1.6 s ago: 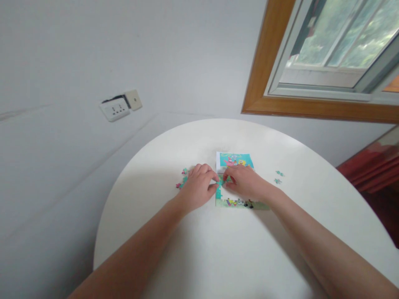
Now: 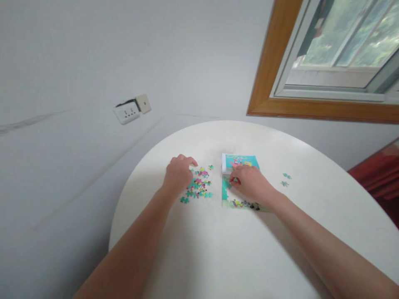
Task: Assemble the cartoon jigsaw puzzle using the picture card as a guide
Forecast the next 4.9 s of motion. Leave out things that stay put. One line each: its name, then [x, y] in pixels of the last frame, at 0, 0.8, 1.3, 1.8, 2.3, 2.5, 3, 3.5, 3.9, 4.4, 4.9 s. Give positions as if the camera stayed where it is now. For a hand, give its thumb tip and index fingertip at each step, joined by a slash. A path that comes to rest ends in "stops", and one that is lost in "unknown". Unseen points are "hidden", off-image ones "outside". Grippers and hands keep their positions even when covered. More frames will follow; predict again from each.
pink puzzle piece: [206, 174] [206, 174] [207, 176] [208, 174] [225, 177] [237, 185] [241, 195] stops
left hand: [186, 169]/[196, 166] [193, 172]/[200, 170] [189, 173]/[194, 173] [194, 174]/[199, 174] [222, 180]/[221, 183] [235, 188]/[234, 192] [233, 198]/[235, 194] stops
right hand: [235, 181]/[231, 183] [212, 168]/[208, 167] [212, 176]/[208, 175] [213, 176]/[210, 177] [229, 176]/[224, 178] [238, 183]/[237, 186] [244, 192]/[244, 197] [242, 193]/[241, 194] [240, 194]/[240, 194] [243, 190]/[241, 190] [243, 196]/[246, 196]

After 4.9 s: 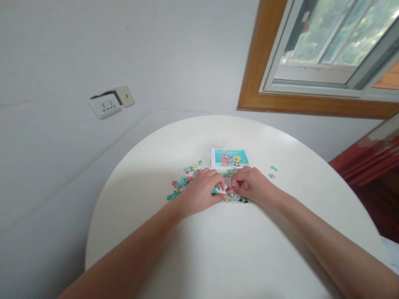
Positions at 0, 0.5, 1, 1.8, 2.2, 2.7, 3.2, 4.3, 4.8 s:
left hand: [222, 196]/[222, 191] [221, 195]/[225, 191] [220, 204]/[220, 193] [205, 195]/[206, 194] [206, 196]/[207, 194] [206, 196]/[207, 195] [189, 176]/[191, 174] [183, 180]/[187, 180] [180, 176]/[189, 177]
right hand: [231, 190]/[234, 190] [235, 189]/[235, 191] [246, 203]/[242, 198] [273, 202]/[267, 200] [274, 198]/[268, 200] [272, 198]/[266, 198] [271, 199]/[267, 199] [196, 192]/[191, 190] [196, 193]/[194, 191]

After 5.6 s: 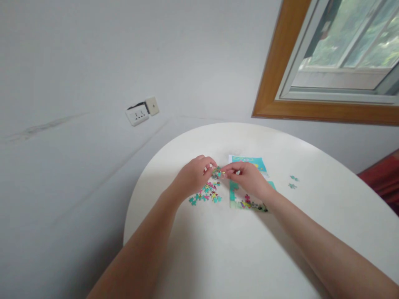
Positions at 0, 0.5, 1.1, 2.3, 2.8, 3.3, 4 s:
teal and yellow puzzle piece: [218, 173] [223, 169] [234, 168] [247, 191] [248, 192] [249, 190] [240, 182]
left hand: [211, 168]/[216, 169] [218, 165]/[218, 169] [225, 172]/[228, 174] [242, 191]/[243, 193] [246, 195]/[245, 197] [244, 189]/[241, 194] [237, 175]/[235, 180]
right hand: [226, 175]/[220, 174] [228, 169]/[225, 168] [240, 171]/[232, 167] [249, 187]/[245, 189] [248, 186]/[245, 189] [253, 187]/[249, 186] [254, 184]/[247, 181]

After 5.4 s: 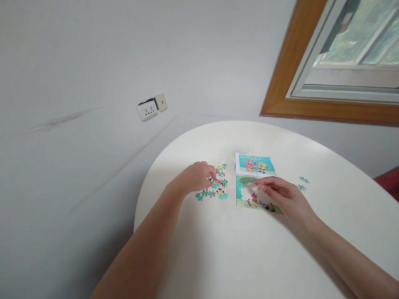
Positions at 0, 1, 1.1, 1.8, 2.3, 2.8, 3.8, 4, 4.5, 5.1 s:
yellow and black puzzle piece: hidden [210, 170] [218, 170] [263, 186] [262, 189] [271, 182] [260, 188] [257, 185] [251, 185] [249, 185]
left hand: [209, 182]/[214, 180] [209, 171]/[209, 172] [218, 168]/[217, 169] [254, 185]/[254, 186] [240, 191]/[243, 190] [239, 195]/[242, 192] [258, 192]/[256, 197] [254, 188]/[254, 193] [248, 187]/[248, 191] [243, 181]/[244, 186]
right hand: [262, 187]/[256, 185] [263, 187]/[257, 185] [263, 185]/[257, 184] [266, 180]/[264, 188] [264, 183]/[264, 189] [275, 176]/[272, 182] [263, 183]/[259, 189] [263, 183]/[259, 188] [264, 186]/[255, 186] [264, 186]/[256, 187]

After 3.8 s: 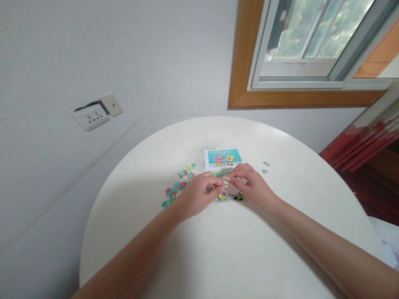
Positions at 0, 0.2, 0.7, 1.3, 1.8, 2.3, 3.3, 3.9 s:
yellow and black puzzle piece: [226, 184] [223, 181] [218, 182] [216, 182] [188, 180] [184, 173] hidden hidden
left hand: [224, 188]/[223, 193] [220, 185]/[221, 189] [215, 184]/[217, 188] [209, 180]/[212, 184] [186, 178]/[187, 181] [183, 169]/[183, 168] [167, 191]/[174, 188] [163, 189]/[173, 190]
right hand: [227, 178]/[225, 184] [227, 178]/[225, 183] [230, 181]/[222, 182] [229, 181]/[222, 183] [230, 181]/[224, 184] [232, 180]/[226, 182] [193, 199]/[187, 198] [187, 198]/[182, 197]

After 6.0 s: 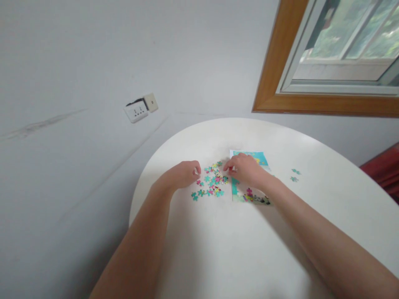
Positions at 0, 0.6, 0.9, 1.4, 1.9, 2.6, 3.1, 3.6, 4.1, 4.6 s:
magenta patterned puzzle piece: [218, 179] [217, 178] [217, 174] [223, 171] [223, 173] [222, 172] [224, 175] [221, 175] stops
left hand: [195, 175]/[199, 176] [201, 174]/[206, 174] [200, 173]/[206, 174] [197, 175]/[204, 174] [199, 178]/[205, 176] [208, 174]/[216, 175] [207, 173]/[213, 172] [205, 177]/[212, 175] stops
right hand: [231, 170]/[224, 170] [218, 179]/[217, 177] [218, 172]/[218, 173] [227, 169]/[221, 168] [230, 179]/[224, 178] [228, 181]/[225, 180] [228, 178]/[223, 182] [224, 174]/[220, 174] [224, 175]/[220, 173] [219, 179]/[217, 178]

